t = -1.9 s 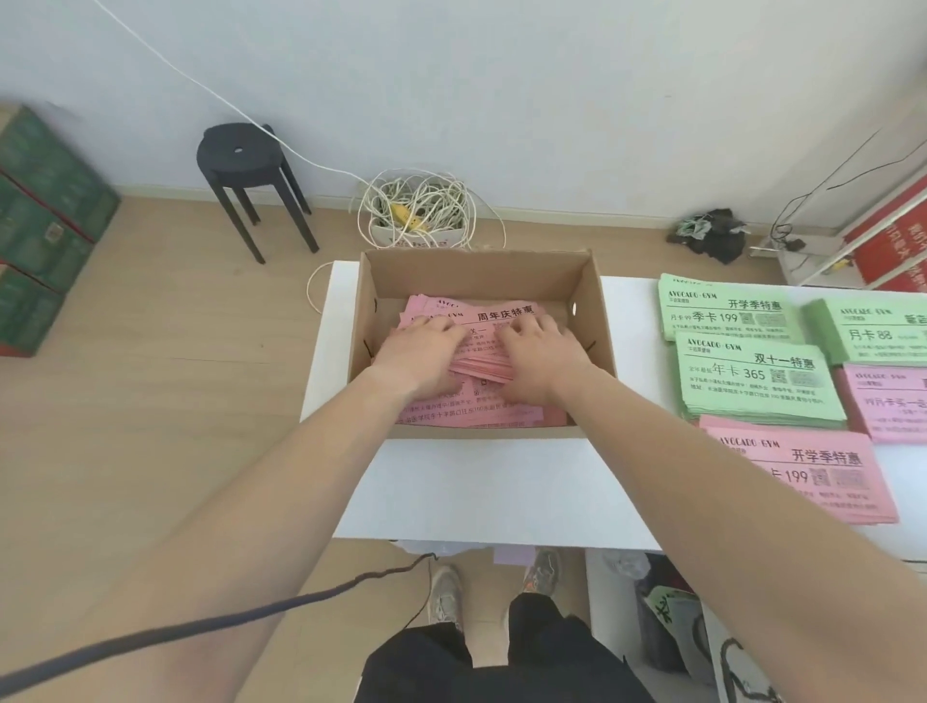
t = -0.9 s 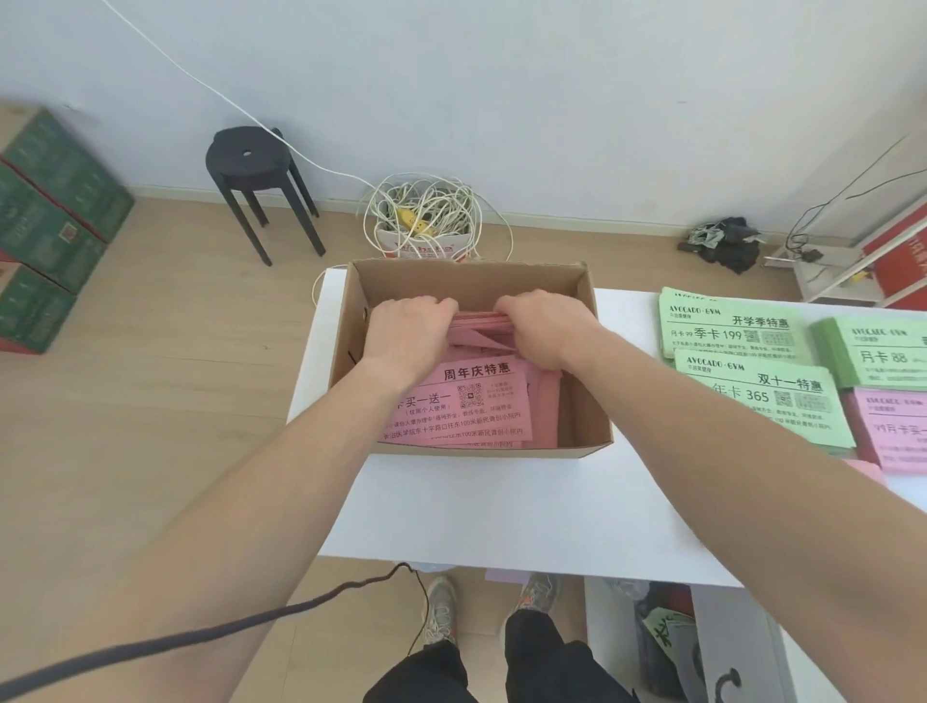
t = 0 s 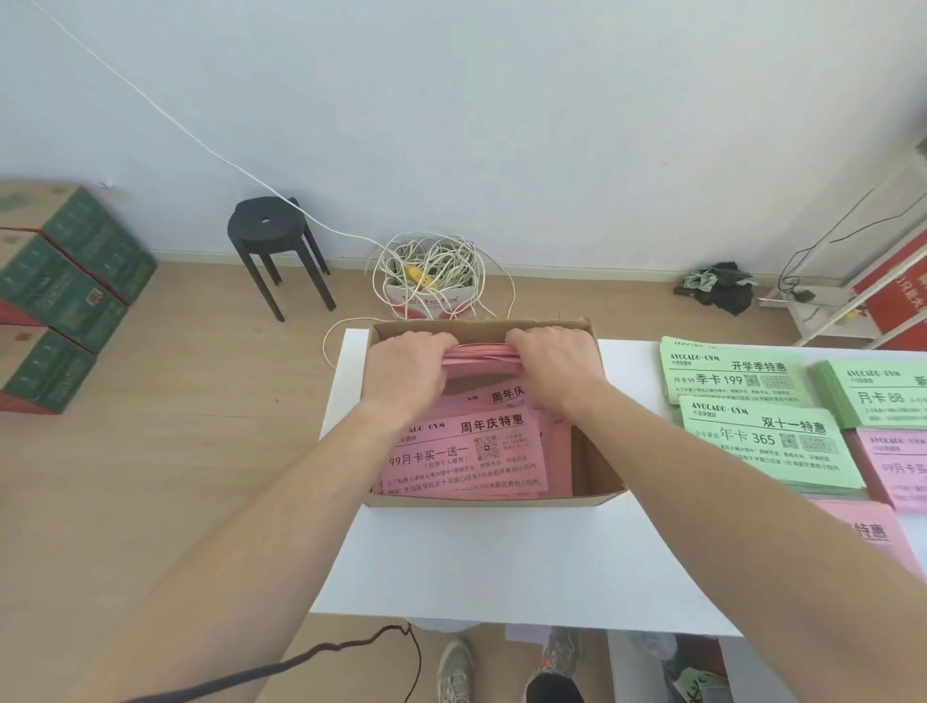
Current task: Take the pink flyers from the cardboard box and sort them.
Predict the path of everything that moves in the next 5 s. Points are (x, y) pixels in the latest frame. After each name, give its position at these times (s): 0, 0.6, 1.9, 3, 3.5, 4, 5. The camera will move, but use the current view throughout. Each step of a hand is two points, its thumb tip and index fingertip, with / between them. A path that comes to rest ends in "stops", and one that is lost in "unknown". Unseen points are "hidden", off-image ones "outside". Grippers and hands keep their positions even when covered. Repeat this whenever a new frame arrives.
stack of pink flyers: (481, 359) (555, 395) (573, 580) (587, 552) (591, 540) (574, 542) (578, 532)
single pink flyer: hidden hidden (623, 638) (585, 590) (593, 591) (571, 584) (587, 574)
left hand: (436, 354)/(453, 341) (492, 390)/(513, 383) (518, 583)/(529, 562) (517, 573)/(515, 544) (519, 554)/(507, 525) (523, 555)/(513, 533) (497, 558)/(491, 542)
right hand: (532, 361)/(517, 350) (612, 395)/(612, 382) (663, 589)/(633, 574) (662, 581)/(660, 536) (666, 621)/(659, 527) (600, 619)/(600, 509) (674, 580)/(668, 583)

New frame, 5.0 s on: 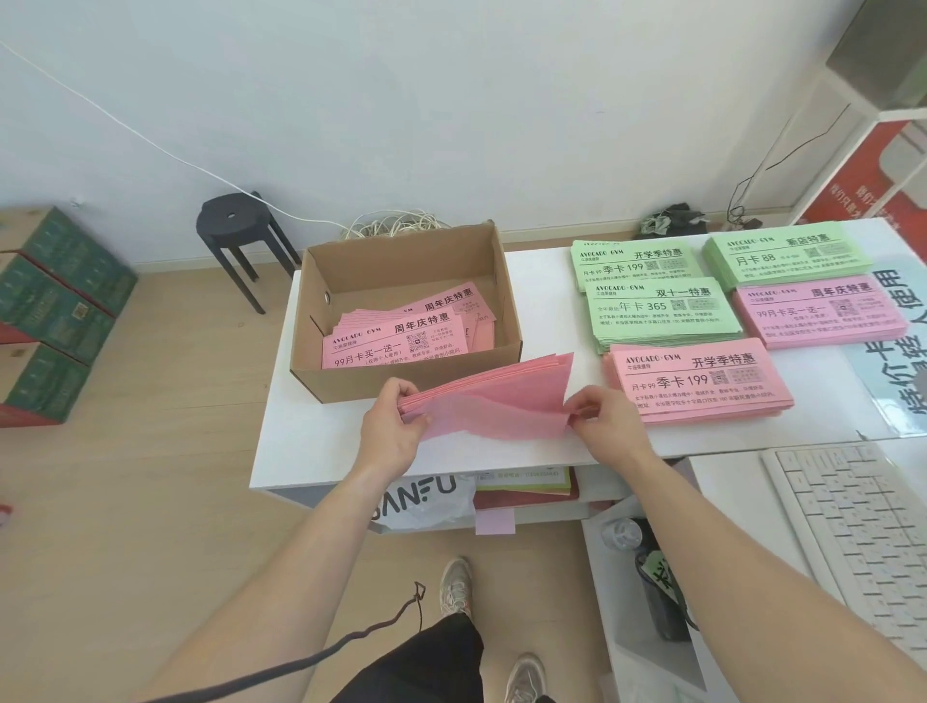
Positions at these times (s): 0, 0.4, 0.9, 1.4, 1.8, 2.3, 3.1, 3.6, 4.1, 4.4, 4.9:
stack of pink flyers: (490, 386) (463, 394) (467, 391) (464, 385) (470, 385) (475, 387) (469, 396) (473, 399) (468, 398) (475, 424) (480, 449)
single pink flyer: (500, 417) (552, 383) (666, 383) (541, 399) (493, 410) (480, 416) (470, 422) (470, 416) (469, 417) hidden hidden
left hand: (425, 416)/(416, 400) (406, 413)/(394, 397) (406, 410)/(395, 392) (414, 409)/(402, 393) (413, 420)/(405, 403) (408, 430)/(405, 404) (411, 434)/(408, 406) (394, 429)/(407, 407) (369, 443)/(405, 418) (385, 401)/(405, 429) (418, 446)/(397, 428)
right hand: (575, 417)/(565, 414) (617, 380)/(599, 375) (729, 378)/(709, 361) (612, 392)/(605, 391) (561, 397)/(568, 387) (527, 408)/(534, 385) (517, 421)/(516, 385) (529, 408)/(524, 399) (571, 413)/(532, 399) (560, 393)/(542, 409) (532, 441)/(568, 403)

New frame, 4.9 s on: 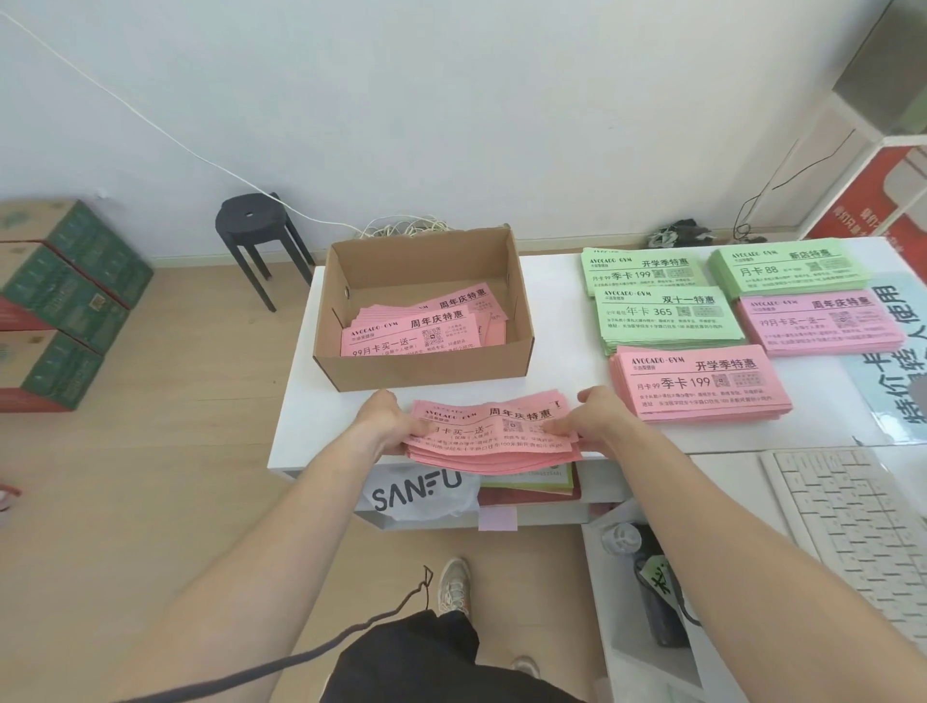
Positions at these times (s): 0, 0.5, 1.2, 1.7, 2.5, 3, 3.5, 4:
stack of pink flyers: (490, 439) (484, 384) (479, 402) (475, 425) stops
salmon-pink anniversary flyer: (490, 425) (484, 403) (480, 421) (475, 425) (423, 423) (413, 422) stops
left hand: (431, 433)/(411, 416) (424, 414)/(421, 389) (434, 424)/(426, 397) (423, 435)/(415, 420) (501, 405)/(497, 410) (474, 413)/(477, 412) (462, 414)/(471, 417) (456, 415)/(473, 413)
right hand: (540, 433)/(575, 400) (548, 406)/(547, 388) (520, 417)/(520, 398) (520, 426)/(531, 408) (515, 409)/(503, 401) (513, 415)/(497, 405) (552, 415)/(532, 423) (548, 416)/(531, 419)

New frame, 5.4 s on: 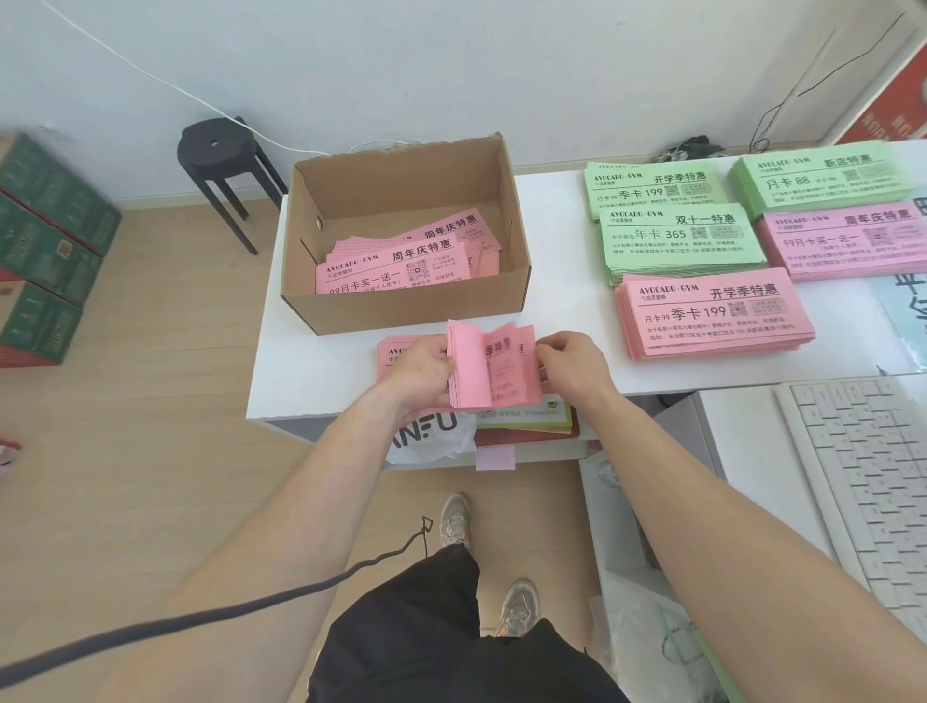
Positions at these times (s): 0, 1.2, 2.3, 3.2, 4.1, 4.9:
stack of pink flyers: (465, 368) (466, 369) (458, 373) (462, 373) (483, 375) (483, 375)
salmon-pink anniversary flyer: (397, 357) (399, 355) (458, 370) (644, 289) (664, 318) (782, 245)
pink back-to-school flyer: hidden hidden hidden (463, 370) (480, 365) (614, 303)
left hand: (449, 367)/(481, 357) (456, 364)/(480, 353) (396, 367)/(381, 365) (420, 376)/(371, 362) (429, 352)/(421, 344) (566, 283)/(563, 267)
right hand: (545, 352)/(528, 355) (543, 330)/(534, 356) (518, 357)/(538, 342) (715, 300)/(703, 306) (736, 338)/(724, 334) (875, 277)/(862, 276)

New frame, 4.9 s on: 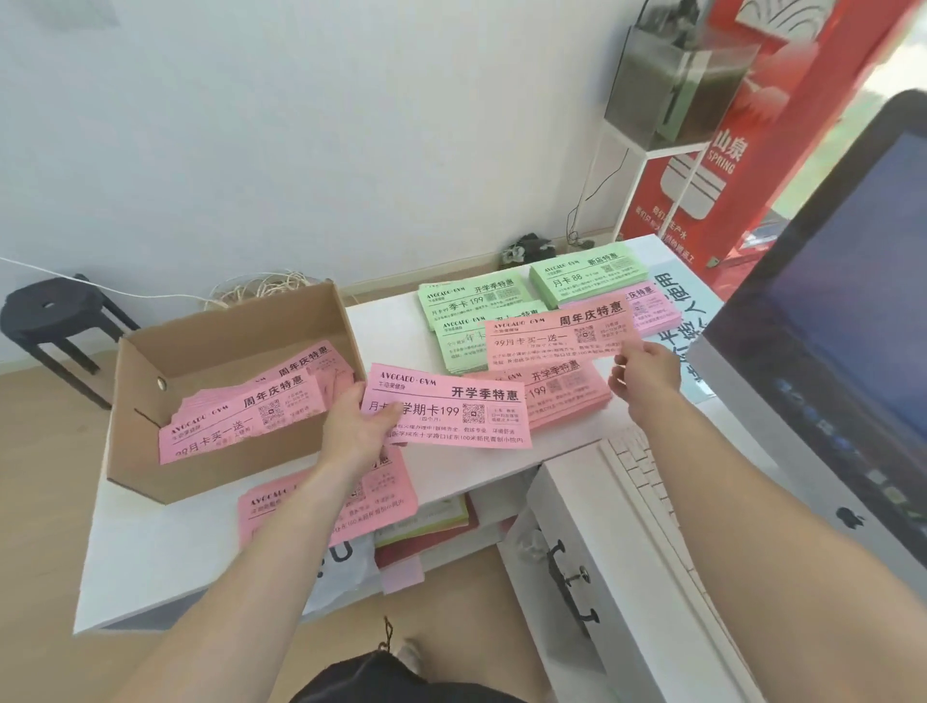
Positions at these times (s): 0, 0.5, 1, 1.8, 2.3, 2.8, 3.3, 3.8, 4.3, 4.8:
stack of pink flyers: (348, 500) (348, 500) (348, 500) (348, 500) (348, 500) (329, 492) (336, 503) (339, 518) (322, 470) (332, 488)
salmon-pink anniversary flyer: (562, 335) (604, 316) (626, 317) (619, 313) stops
pink back-to-school flyer: (446, 409) (485, 354) (503, 342) (403, 443) (332, 532) (330, 509) (334, 521) (335, 532) (320, 482) (331, 493)
left hand: (401, 400)/(397, 387) (439, 346)/(439, 340) (461, 336)/(462, 330) (352, 442)/(353, 431) (267, 531)/(249, 525) (279, 519)/(239, 545) (294, 535)/(246, 550) (273, 538)/(264, 544) (263, 521)/(249, 497) (271, 510)/(229, 493)
right hand: (625, 348)/(617, 349) (653, 306)/(654, 310) (670, 302)/(679, 312) (477, 376)/(475, 374) (382, 498)/(412, 467) (372, 498)/(413, 471) (366, 515)/(422, 479) (367, 534)/(392, 510) (350, 487)/(366, 458) (373, 490)/(358, 465)

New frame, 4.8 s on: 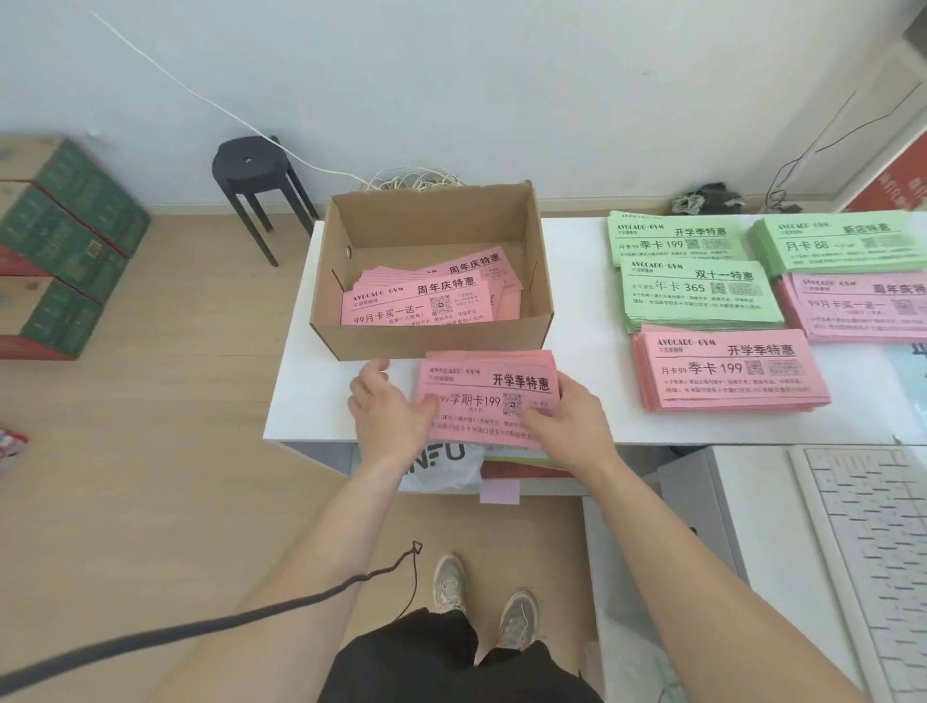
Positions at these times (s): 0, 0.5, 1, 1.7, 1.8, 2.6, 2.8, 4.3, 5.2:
left hand: (429, 399)/(396, 370) (509, 395)/(507, 391) (481, 380)/(494, 373) (469, 374)/(482, 369) (467, 375)/(481, 367) (466, 377)/(481, 369) (464, 376)/(481, 373) (513, 388)/(484, 370) (505, 387)/(489, 370)
right hand: (530, 413)/(520, 384) (500, 442)/(492, 380) (501, 403)/(497, 361) (566, 387)/(548, 388) (576, 394)/(553, 393) (578, 364)/(559, 389) (573, 367)/(558, 388) (506, 370)/(500, 370) (523, 384)/(511, 379)

